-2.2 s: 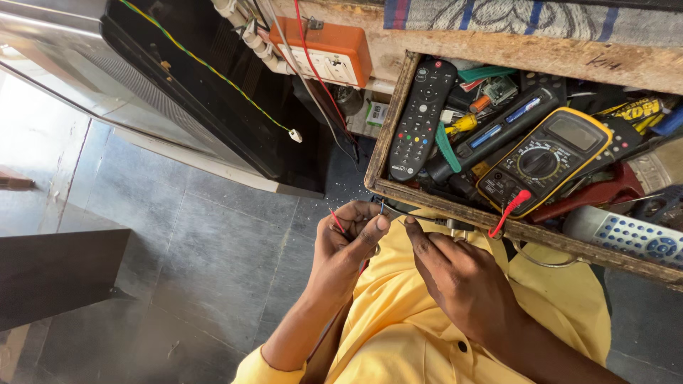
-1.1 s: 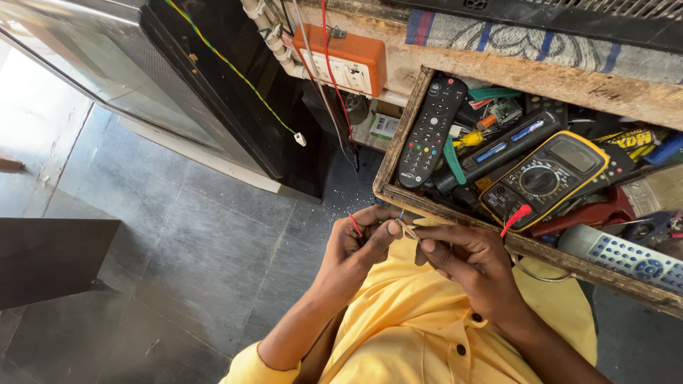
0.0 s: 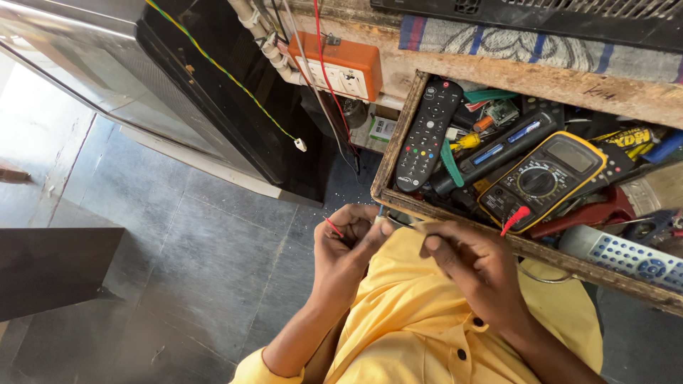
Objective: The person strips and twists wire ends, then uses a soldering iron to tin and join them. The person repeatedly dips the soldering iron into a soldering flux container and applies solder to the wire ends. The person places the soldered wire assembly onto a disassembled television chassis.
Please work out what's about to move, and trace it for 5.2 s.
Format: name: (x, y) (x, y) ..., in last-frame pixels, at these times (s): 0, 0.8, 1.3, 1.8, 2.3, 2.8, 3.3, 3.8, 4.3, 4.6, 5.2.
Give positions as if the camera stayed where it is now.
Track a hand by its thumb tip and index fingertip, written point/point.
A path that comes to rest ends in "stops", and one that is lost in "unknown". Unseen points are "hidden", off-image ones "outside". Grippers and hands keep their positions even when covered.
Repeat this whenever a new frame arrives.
red and black wire with white connector: (381, 218) (406, 238) (415, 245) (413, 242) (412, 245) (416, 248) (421, 280) (360, 251) (521, 222) (537, 217) (565, 222)
thin metal blade tool: (408, 225) hidden hidden hidden hidden hidden hidden hidden outside outside hidden
left hand: (388, 225)/(385, 223) (405, 248)/(407, 242) (421, 259)/(418, 250) (415, 254)/(415, 238) (419, 259)/(415, 245) (420, 262)/(414, 244) (416, 289)/(420, 283) (403, 258)/(400, 254) (525, 233)/(525, 222) (543, 227)/(538, 217) (575, 237)/(567, 219)
right hand: (431, 244)/(421, 231) (429, 245)/(426, 230) (426, 257)/(433, 233) (431, 253)/(428, 230) (427, 260)/(425, 243) (433, 256)/(429, 240) (430, 312)/(435, 275) (497, 270)/(503, 266) outside outside outside

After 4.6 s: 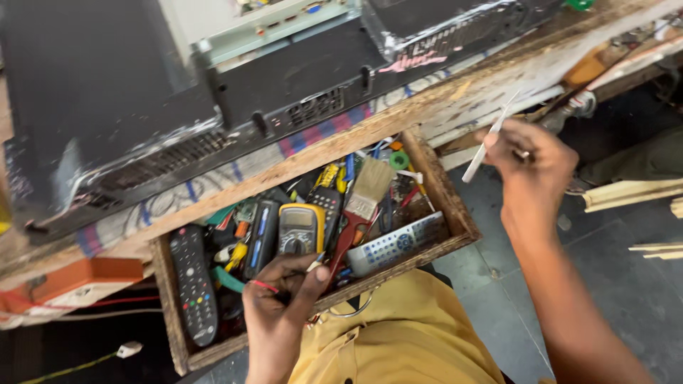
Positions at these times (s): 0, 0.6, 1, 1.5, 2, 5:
red and black wire with white connector: (315, 265) (334, 253) (344, 253) (339, 252) (336, 254) hidden
left hand: (322, 271)/(318, 262) (345, 260)/(336, 247) (352, 261)/(346, 245) (340, 260)/(342, 251) (337, 268)/(334, 255) (322, 252)/(317, 241)
right hand: (486, 143)/(492, 130) (473, 127)/(484, 127) (371, 251)/(367, 242) (357, 243)/(358, 255) (353, 247)/(351, 230) (383, 250)/(365, 200)

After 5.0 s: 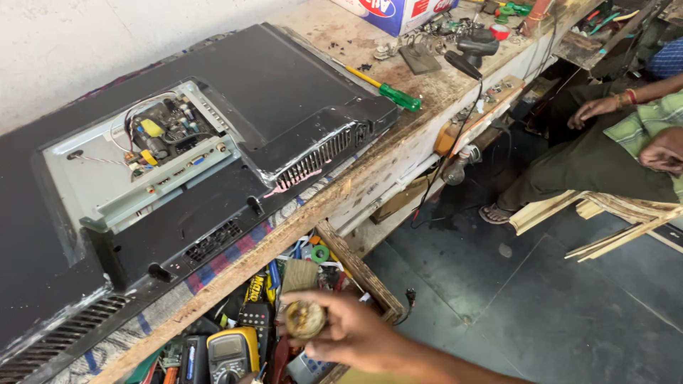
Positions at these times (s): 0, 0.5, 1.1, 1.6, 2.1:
small round yellow flux container: (305, 318) (284, 323) (276, 337) (276, 340) (273, 346)
right hand: (305, 347)/(282, 302) (284, 349)/(269, 304) (281, 361)/(259, 316) (281, 364)/(259, 321) (279, 368)/(252, 327)

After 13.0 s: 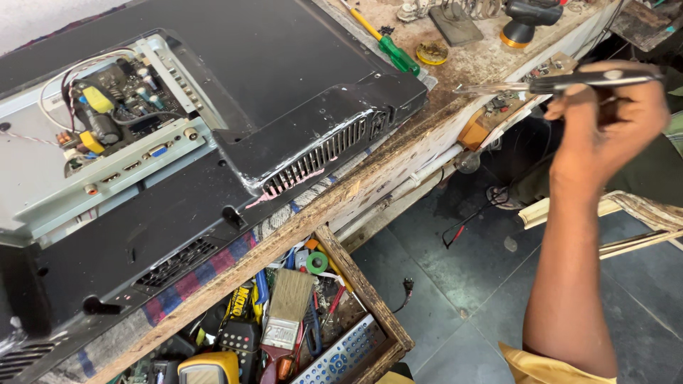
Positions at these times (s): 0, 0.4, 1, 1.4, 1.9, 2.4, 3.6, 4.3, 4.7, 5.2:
black-handled soldering iron: (555, 83) (622, 87) outside outside outside outside outside (361, 372) (357, 325) (353, 322)
right hand: (582, 83)/(588, 84) (663, 104)/(653, 115) outside/(406, 383) outside outside outside outside (389, 383)/(387, 353) (382, 325)/(379, 314) (377, 318)/(376, 312)

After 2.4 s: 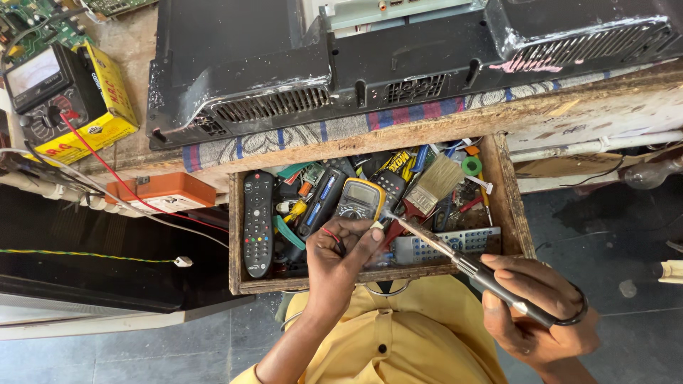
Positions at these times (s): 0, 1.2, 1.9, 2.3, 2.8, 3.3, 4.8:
black-handled soldering iron: (480, 276) (477, 273) (513, 243) (503, 222) (498, 219) (500, 219) (569, 213)
right hand: (492, 285)/(511, 268) (492, 286)/(508, 268) (539, 261)/(553, 238) (533, 230)/(534, 222) (530, 224)/(531, 219) (529, 223)/(526, 218) (608, 211)/(595, 209)

